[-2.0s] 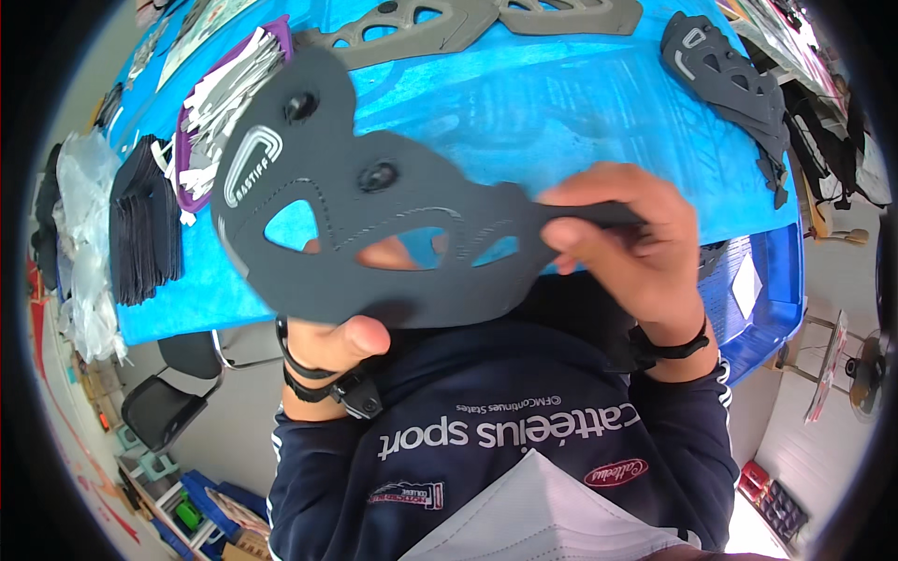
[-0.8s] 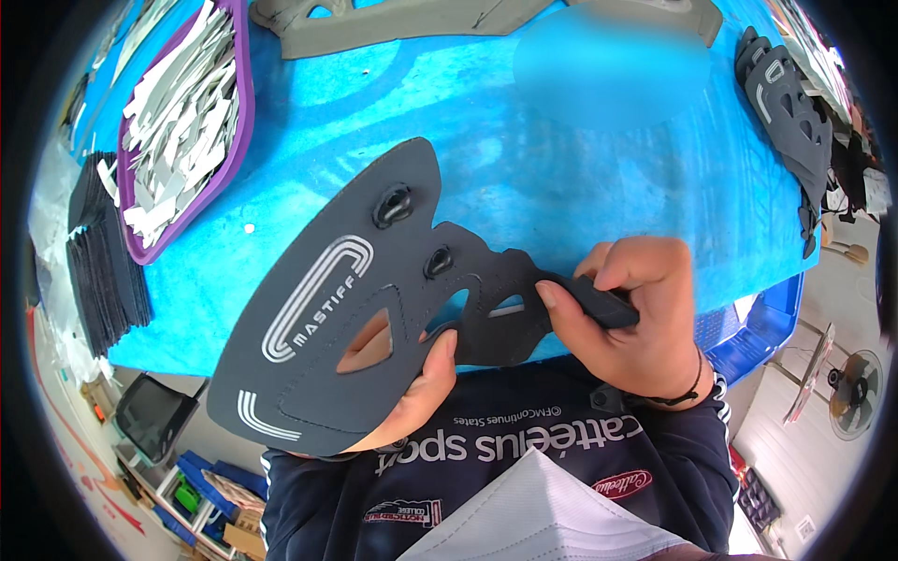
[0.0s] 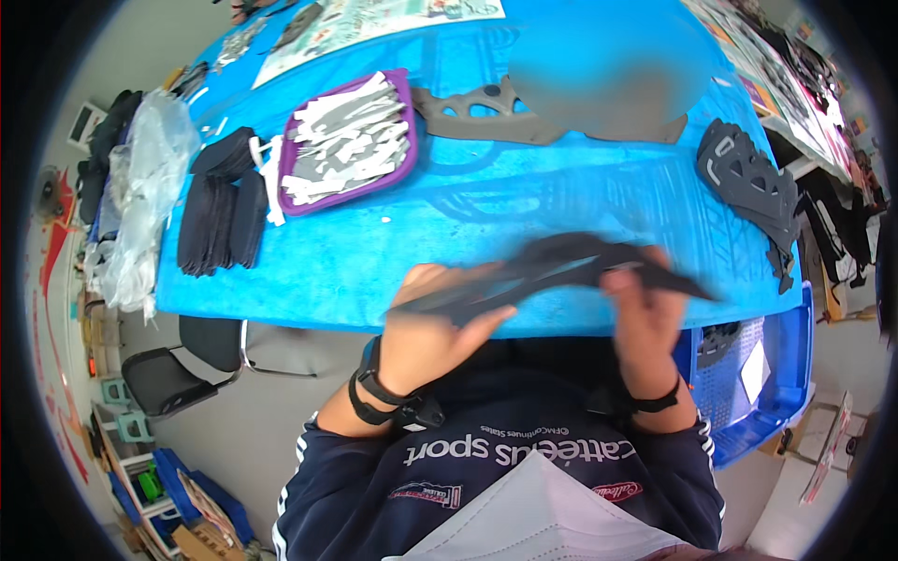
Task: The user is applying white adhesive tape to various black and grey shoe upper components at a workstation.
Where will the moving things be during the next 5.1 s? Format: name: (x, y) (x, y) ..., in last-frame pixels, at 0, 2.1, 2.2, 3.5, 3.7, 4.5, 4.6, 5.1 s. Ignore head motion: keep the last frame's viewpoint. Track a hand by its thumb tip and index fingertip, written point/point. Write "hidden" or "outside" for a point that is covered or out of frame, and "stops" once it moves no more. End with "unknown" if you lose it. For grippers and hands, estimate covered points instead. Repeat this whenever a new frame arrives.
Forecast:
black Mastiff shoe upper with grey back: (526, 273) (669, 210) (667, 210) (691, 225) (673, 215) (535, 277) (536, 280) (537, 286)
long white tape strip: hidden (535, 287) (534, 285) (544, 294) (536, 292) (555, 294) stops
left hand: (498, 308)/(492, 267) (525, 322)/(547, 284) (528, 316)/(551, 278) (512, 305)/(546, 294) (505, 314)/(538, 302) (485, 316)/(491, 300) (486, 321)/(495, 301) (487, 311)/(490, 295)
right hand: (601, 274)/(607, 269) (695, 255)/(696, 242) (695, 254)/(696, 241) (690, 251)/(692, 240) (695, 269)/(696, 252) (614, 306)/(617, 294) (610, 308)/(618, 297) (616, 309)/(625, 303)

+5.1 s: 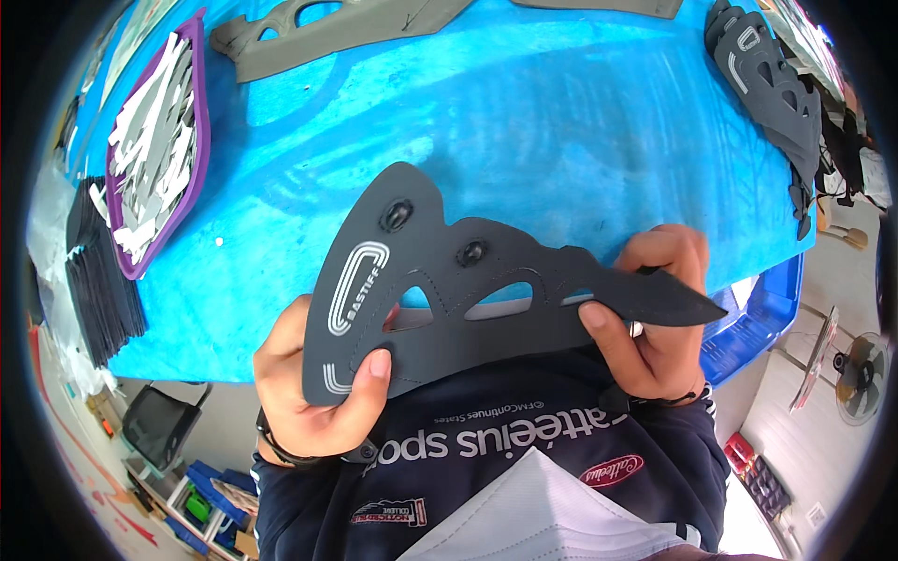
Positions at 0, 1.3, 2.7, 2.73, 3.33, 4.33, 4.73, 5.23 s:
black Mastiff shoe upper with grey back: (456, 295) (460, 289) (429, 361) (422, 374) (467, 404) (403, 385) (342, 441) (381, 538)
long white tape strip: (491, 309) (490, 305) (468, 386) (467, 397) (479, 419) (421, 403) (362, 452) (354, 519)
short white tape strip: (577, 299) (581, 285) (618, 385) (619, 393) (623, 404) (551, 373) (495, 446) (451, 489)
left hand: (385, 351)/(383, 328) (388, 346)/(380, 344) (386, 409)/(303, 325) (382, 416)/(304, 331) (398, 469)/(346, 415) (342, 402)/(296, 352) (308, 434)/(290, 401) (398, 490)/(398, 499)
right hand: (591, 303)/(604, 296) (597, 286)/(602, 260) (563, 394)/(619, 349) (568, 408)/(647, 349) (469, 414)/(466, 401) (539, 403)/(547, 372) (512, 468)/(514, 457) (483, 505)/(455, 490)

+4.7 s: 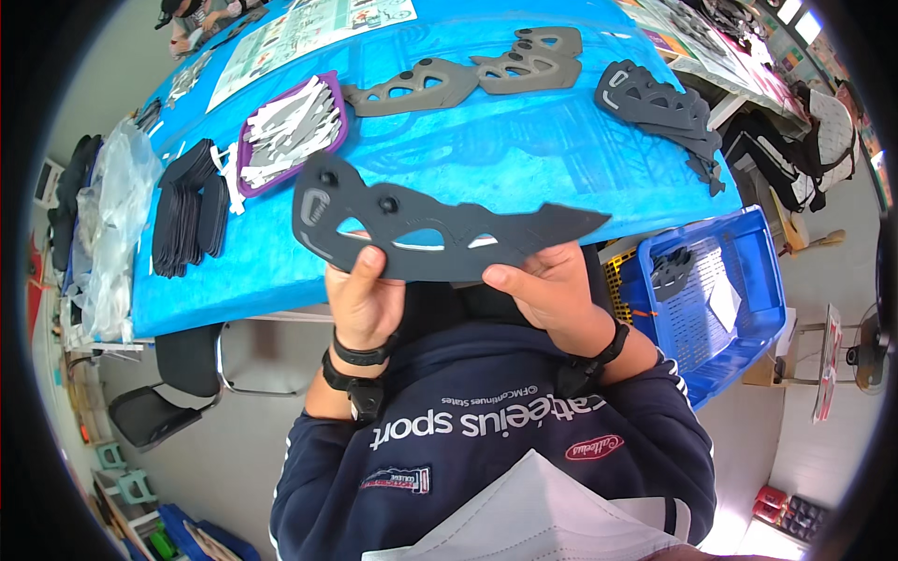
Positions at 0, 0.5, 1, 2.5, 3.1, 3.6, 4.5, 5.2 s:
black Mastiff shoe upper with grey back: (400, 231) (387, 402) (423, 416) (436, 393) (413, 406) (383, 351) (555, 123) (461, 210)
long white tape strip: (407, 247) (370, 368) (402, 406) (407, 389) (395, 384) (361, 321) hidden (476, 221)
short white tape strip: (483, 243) (457, 333) (442, 350) (446, 314) (439, 320) hidden hidden (420, 216)
left hand: (372, 249)/(372, 224) (412, 360)/(413, 342) (422, 361)/(431, 361) (433, 341)/(432, 344) (436, 350)/(421, 331) (431, 305)/(388, 254) (245, 200)/(228, 181) (209, 217)/(182, 199)
right hand: (496, 266)/(493, 242) (482, 343)/(460, 329) (474, 349)/(459, 334) (498, 310)/(468, 298) (487, 325)/(464, 311) (471, 302)/(476, 260) (571, 152)/(584, 129) (499, 254)/(501, 162)

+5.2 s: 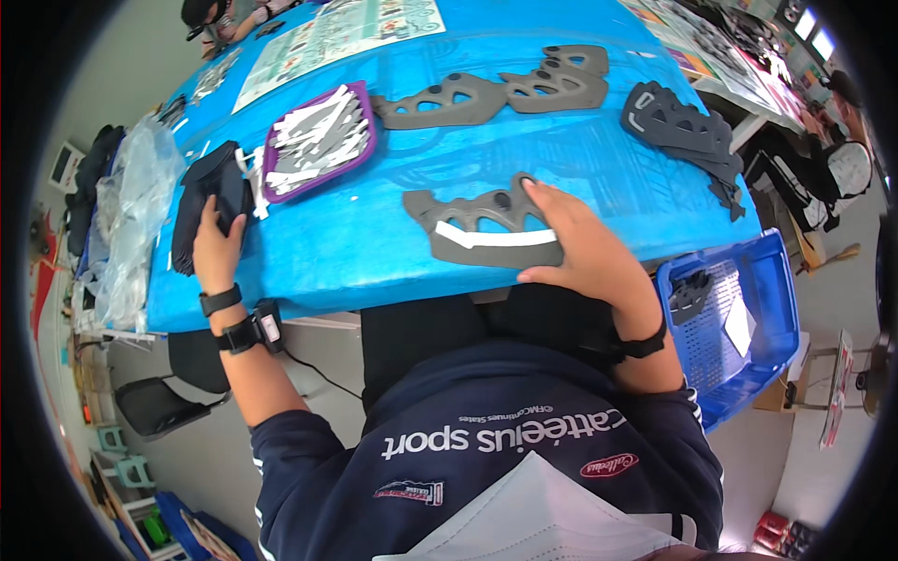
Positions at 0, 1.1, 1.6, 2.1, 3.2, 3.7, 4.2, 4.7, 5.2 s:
black Mastiff shoe upper with grey back: (491, 229) (502, 219) (502, 219) (502, 219) (502, 219) (502, 219) (502, 219) (592, 135) (561, 207)
long white tape strip: (505, 240) hidden hidden hidden hidden hidden hidden hidden (564, 220)
short white tape strip: (450, 231) hidden hidden hidden hidden hidden hidden hidden (626, 182)
curved white and black fabric patch: (224, 194) (493, 239) (494, 241) (503, 243) (498, 238) (493, 233) (483, 229) hidden hidden
left hand: (237, 214)/(209, 194) (451, 275)/(446, 234) (447, 277)/(454, 237) (445, 277)/(462, 250) (448, 267)/(468, 244) (456, 273)/(486, 229) (468, 280)/(467, 232) (474, 244)/(433, 173) (526, 269)/(516, 203)
right hand: (526, 274)/(533, 183) (551, 266)/(551, 238) (551, 269)/(554, 248) (567, 269)/(563, 260) (560, 266)/(556, 250) (525, 269)/(512, 234) (513, 277)/(511, 232) (625, 178)/(615, 170) (611, 201)/(604, 181)

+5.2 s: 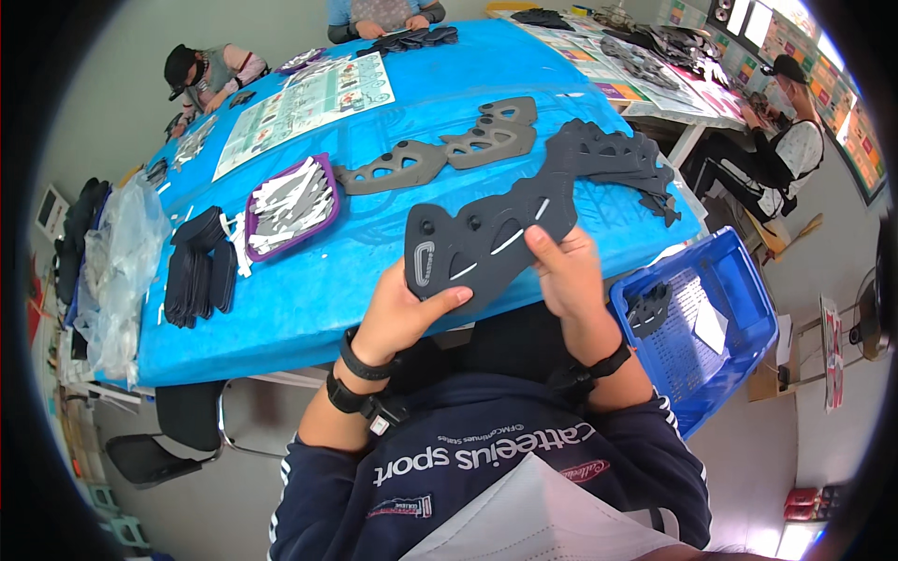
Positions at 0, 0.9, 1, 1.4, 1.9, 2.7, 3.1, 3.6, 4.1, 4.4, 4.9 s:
black Mastiff shoe upper with grey back: (491, 241) (611, 159) stops
black Mastiff shoe upper with grey back: (393, 168) (454, 150) (456, 183) (438, 226) (474, 220) (356, 273) (371, 285) (385, 279) (391, 282) (357, 279) (459, 184)
short white tape strip: hidden hidden hidden hidden (286, 228) hidden hidden (431, 286) (430, 289) (422, 284) (523, 207)
left hand: (467, 296)/(453, 243) (420, 173)/(430, 168) (384, 194)/(418, 172) (358, 257)/(357, 230) (277, 233)/(280, 223) (401, 305)/(395, 289) (401, 298)/(391, 292) (402, 305)/(396, 278) (406, 298)/(398, 286) (392, 301)/(387, 304) (320, 274)/(315, 262)
right hand: (531, 228)/(525, 213) (533, 239)/(564, 187) (512, 252)/(536, 193) (507, 255)/(514, 227) (543, 236)/(546, 226) (448, 263)/(443, 239) (452, 265)/(464, 260) (456, 276)/(477, 274) (454, 281)/(472, 279) (449, 282)/(457, 268) (516, 222)/(513, 213)

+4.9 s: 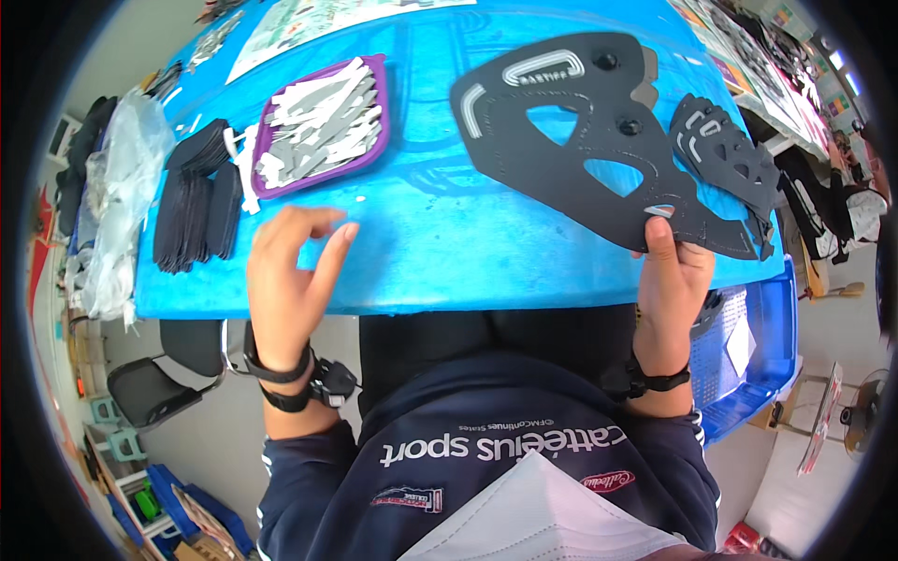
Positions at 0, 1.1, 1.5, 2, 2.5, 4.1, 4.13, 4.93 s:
black Mastiff shoe upper with grey back: (589, 151) (500, 306) (506, 319) (379, 444) (367, 279) (446, 272) (446, 272) (409, 272)
short white tape strip: (659, 210) (545, 380) (538, 378) (542, 289) (500, 274) (509, 284) (509, 284) (513, 290)
left hand: (350, 234)/(343, 216) (524, 374)/(529, 351) (520, 370)/(527, 353) (460, 384)/(466, 358) (421, 324)/(425, 296) (470, 294)/(459, 290) (471, 294)/(461, 289) (462, 311)/(454, 290)
right hand: (646, 228)/(642, 211) (550, 369)/(530, 368) (539, 374)/(520, 365) (548, 289)/(540, 300) (505, 263)/(498, 240) (540, 289)/(561, 288) (540, 288)/(561, 288) (505, 320)/(508, 292)

